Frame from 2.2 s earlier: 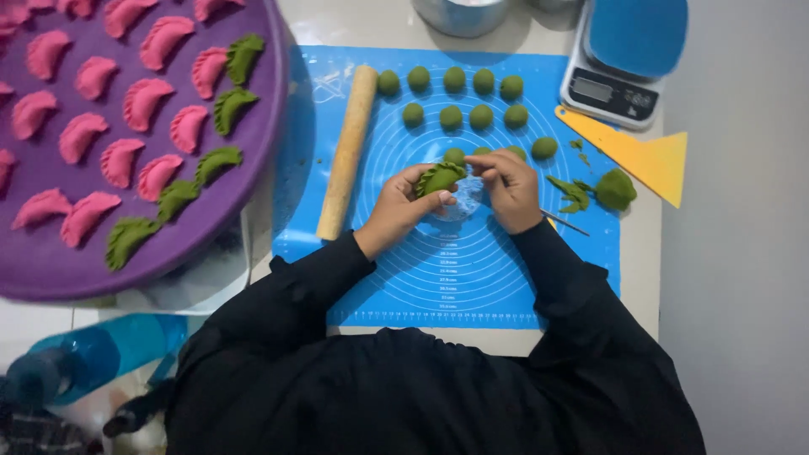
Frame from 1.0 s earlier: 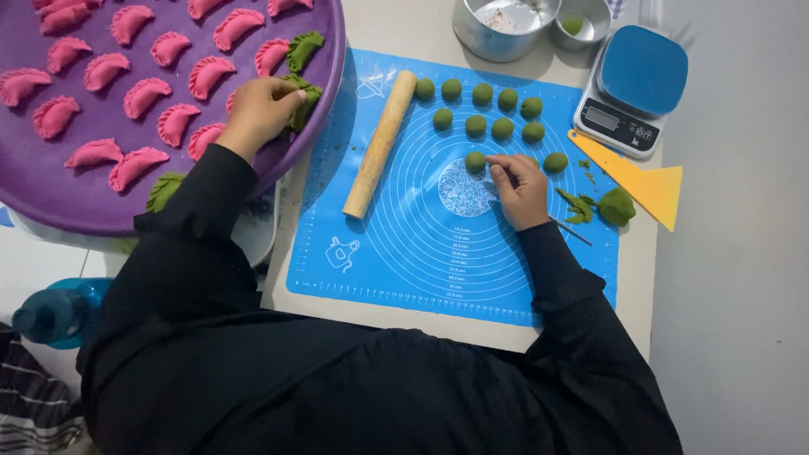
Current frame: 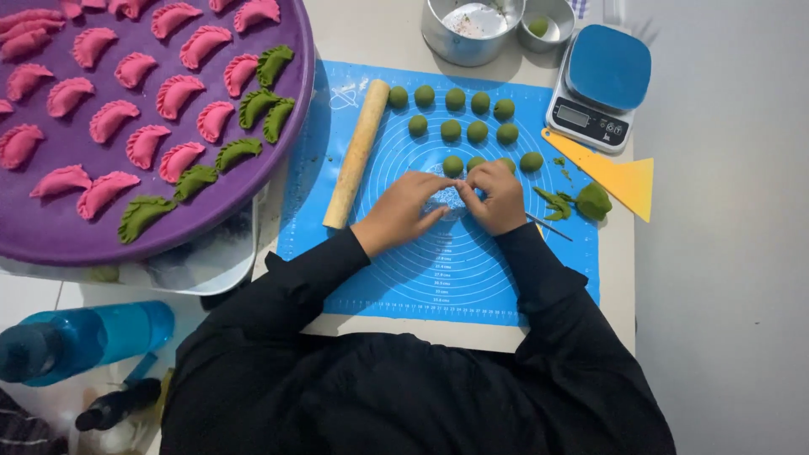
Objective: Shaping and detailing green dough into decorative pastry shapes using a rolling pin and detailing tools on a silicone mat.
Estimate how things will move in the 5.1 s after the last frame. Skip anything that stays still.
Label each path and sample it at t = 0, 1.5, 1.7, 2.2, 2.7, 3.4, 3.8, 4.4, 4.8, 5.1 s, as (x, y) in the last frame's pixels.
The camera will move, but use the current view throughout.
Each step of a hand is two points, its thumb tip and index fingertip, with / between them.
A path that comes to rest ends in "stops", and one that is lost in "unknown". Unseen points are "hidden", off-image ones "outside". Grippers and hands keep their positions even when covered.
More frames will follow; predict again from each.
piece of green dough: (453, 167) (453, 167) (453, 168) (464, 169) (435, 196) (436, 197) (440, 191) (442, 192) (443, 190) (451, 185)
left hand: (447, 209)/(455, 184) (451, 221)/(436, 171) (443, 204)/(415, 156) (443, 196)/(412, 142) (447, 207)/(443, 190) (445, 204)/(441, 195) (442, 193)/(444, 188) (441, 196)/(438, 177) (439, 196)/(432, 185) (440, 186)/(442, 188)
right hand: (454, 180)/(470, 197) (446, 176)/(444, 152) (449, 172)/(447, 157) (455, 177)/(461, 155) (436, 195)/(434, 188) (436, 198)/(437, 185) (438, 201)/(442, 176) (443, 195)/(445, 181) (444, 191)/(449, 183) (448, 186)/(452, 175)

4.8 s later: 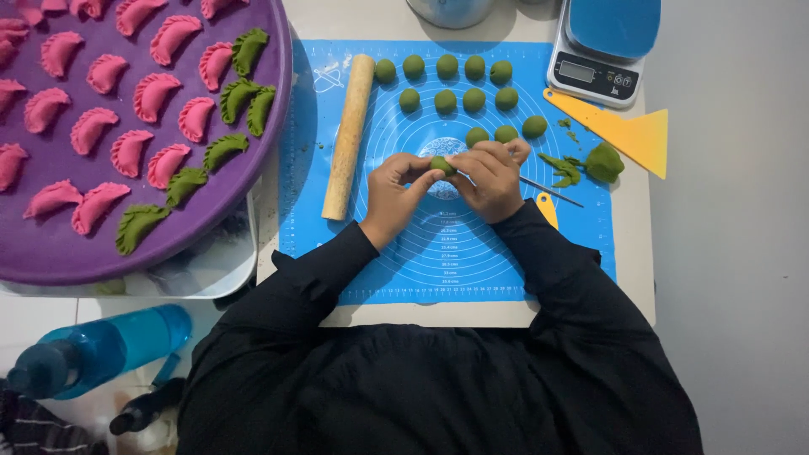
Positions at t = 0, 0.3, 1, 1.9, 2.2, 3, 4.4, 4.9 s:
piece of green dough: (442, 166) (451, 160) hidden (479, 229) stops
wooden rolling pin: (349, 136) (349, 136) (349, 136) (351, 130) (409, 144) (484, 229) (484, 232) (479, 246)
left hand: (439, 173)/(430, 162) (438, 163)/(440, 164) (426, 160)/(435, 154) (353, 164)/(334, 135) (404, 186)/(389, 155) (481, 197)/(473, 152) (477, 193)/(468, 151) (465, 220)/(457, 180)
right hand: (443, 167)/(448, 159) (447, 162)/(451, 149) (428, 182)/(428, 135) (500, 196)/(511, 139) (592, 156)/(591, 133) (493, 183)/(526, 141) (497, 193)/(527, 156) (491, 230)/(516, 191)

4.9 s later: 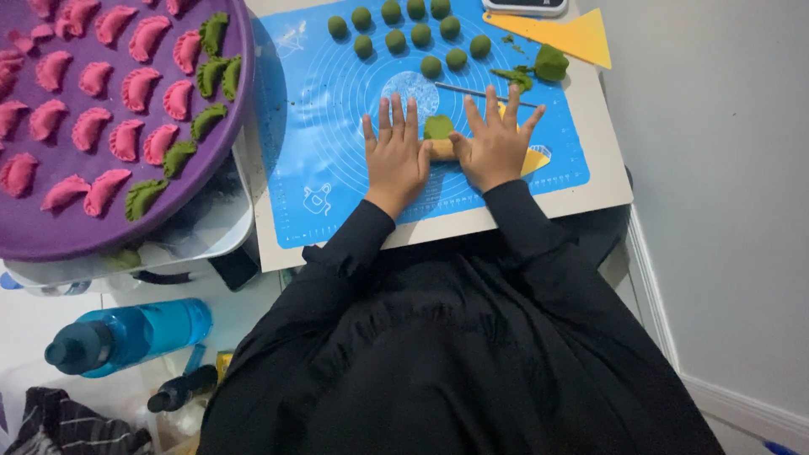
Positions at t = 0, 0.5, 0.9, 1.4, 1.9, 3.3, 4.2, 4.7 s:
piece of green dough: (439, 129) (439, 129) (439, 129) (439, 129) (439, 129) (440, 131) (439, 104) (438, 88)
wooden rolling pin: (442, 150) (446, 122) (441, 110) (443, 116) (442, 131) (437, 141) (436, 105) (433, 90)
left hand: (429, 139)/(412, 101) (448, 89)/(407, 44) (440, 61)/(399, 20) (436, 69)/(389, 28) (451, 126)/(407, 61) (454, 156)/(403, 90) (435, 63)/(398, 17) (430, 43)/outside
right hand: (449, 132)/(466, 98) (451, 69)/(485, 30) (454, 43)/(490, 4) (453, 62)/(494, 21) (450, 90)/(484, 50) (459, 101)/(465, 76) (457, 29)/outside (462, 2)/outside

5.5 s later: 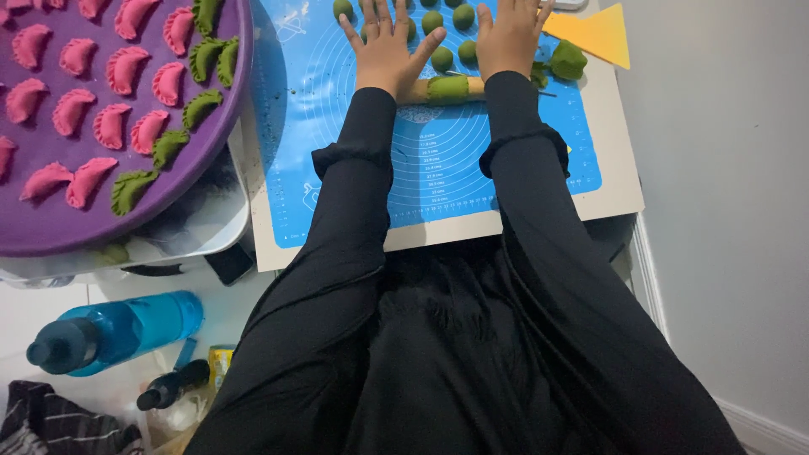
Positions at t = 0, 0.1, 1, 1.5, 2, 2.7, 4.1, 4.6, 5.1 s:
piece of green dough: (447, 88) (448, 88) (446, 128) (446, 135) (463, 135) (468, 119) (435, 134) (435, 120) (440, 108)
wooden rolling pin: (442, 90) (443, 90) (446, 126) (446, 136) (449, 137) (505, 185) (442, 133) (443, 117) (447, 108)
left hand: (440, 39)/outside (440, 42)/outside (448, 121)/(413, 58) (446, 153)/(420, 87) (469, 145)/(468, 110) (435, 87)/(452, 102) (436, 80)/(399, 30) unknown
right hand: (480, 0)/outside (481, 6)/outside (475, 68)/(497, 34) (474, 103)/(484, 79) (473, 127)/(477, 98) (541, 153)/(534, 151) (458, 107)/(475, 73) (467, 68)/(486, 26) (474, 46)/(498, 6)

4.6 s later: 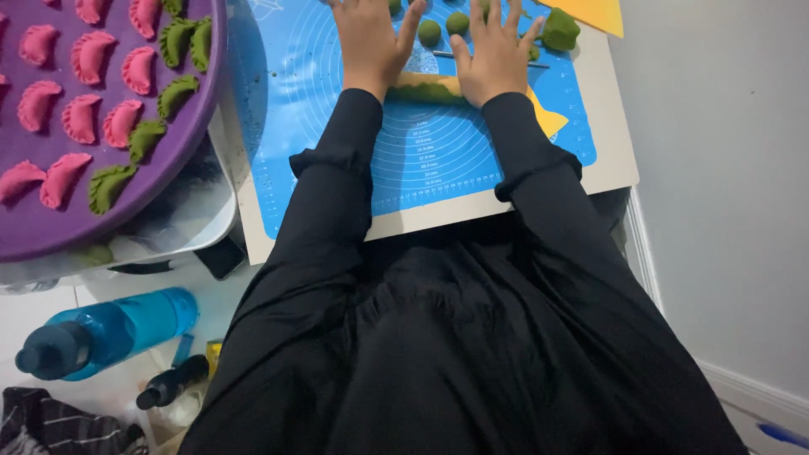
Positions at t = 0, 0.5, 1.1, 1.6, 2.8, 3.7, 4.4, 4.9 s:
piece of green dough: (423, 92) (429, 79) (427, 91) (432, 102) (435, 95) (426, 72) (430, 99) (431, 127)
wooden rolling pin: (432, 88) (435, 79) (433, 85) (434, 112) (437, 106) (434, 72) (436, 95) (436, 127)
right hand: (455, 34)/outside (461, 10)/outside (462, 26)/outside (452, 87)/(468, 47) (466, 69)/(473, 38) (468, 5)/outside (468, 43)/outside (465, 118)/(479, 74)

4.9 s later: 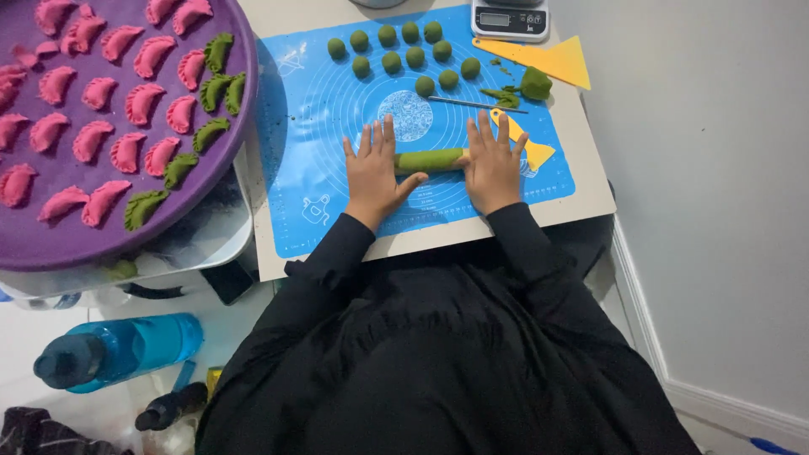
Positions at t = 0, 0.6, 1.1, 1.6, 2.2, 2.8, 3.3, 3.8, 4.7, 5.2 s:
piece of green dough: (429, 161) (436, 153) (379, 142) (386, 146) (400, 147) (382, 145) (383, 157) (316, 159) (398, 158) (422, 142)
wooden rolling pin: (432, 161) (436, 153) (377, 146) (381, 148) (391, 144) (402, 141) (419, 150) (379, 135) (340, 98) (340, 98)
left hand: (433, 180)/(390, 118) (394, 162)/(344, 123) (381, 155)/(363, 128) (370, 157)/(378, 137) (375, 161)/(377, 135) (378, 145)/(381, 129) (361, 146)/(371, 138) (292, 151)/(300, 139) (396, 144)/(406, 128) (411, 170)/(412, 138)
right hand: (458, 154)/(469, 118) (456, 178)/(469, 158) (393, 195)/(405, 178) (393, 205)/(410, 185) (394, 206)/(417, 190) (404, 199)/(418, 185) (444, 207)/(407, 193) (411, 178)/(372, 175) (419, 140)/(406, 123) (492, 114)/(496, 99)

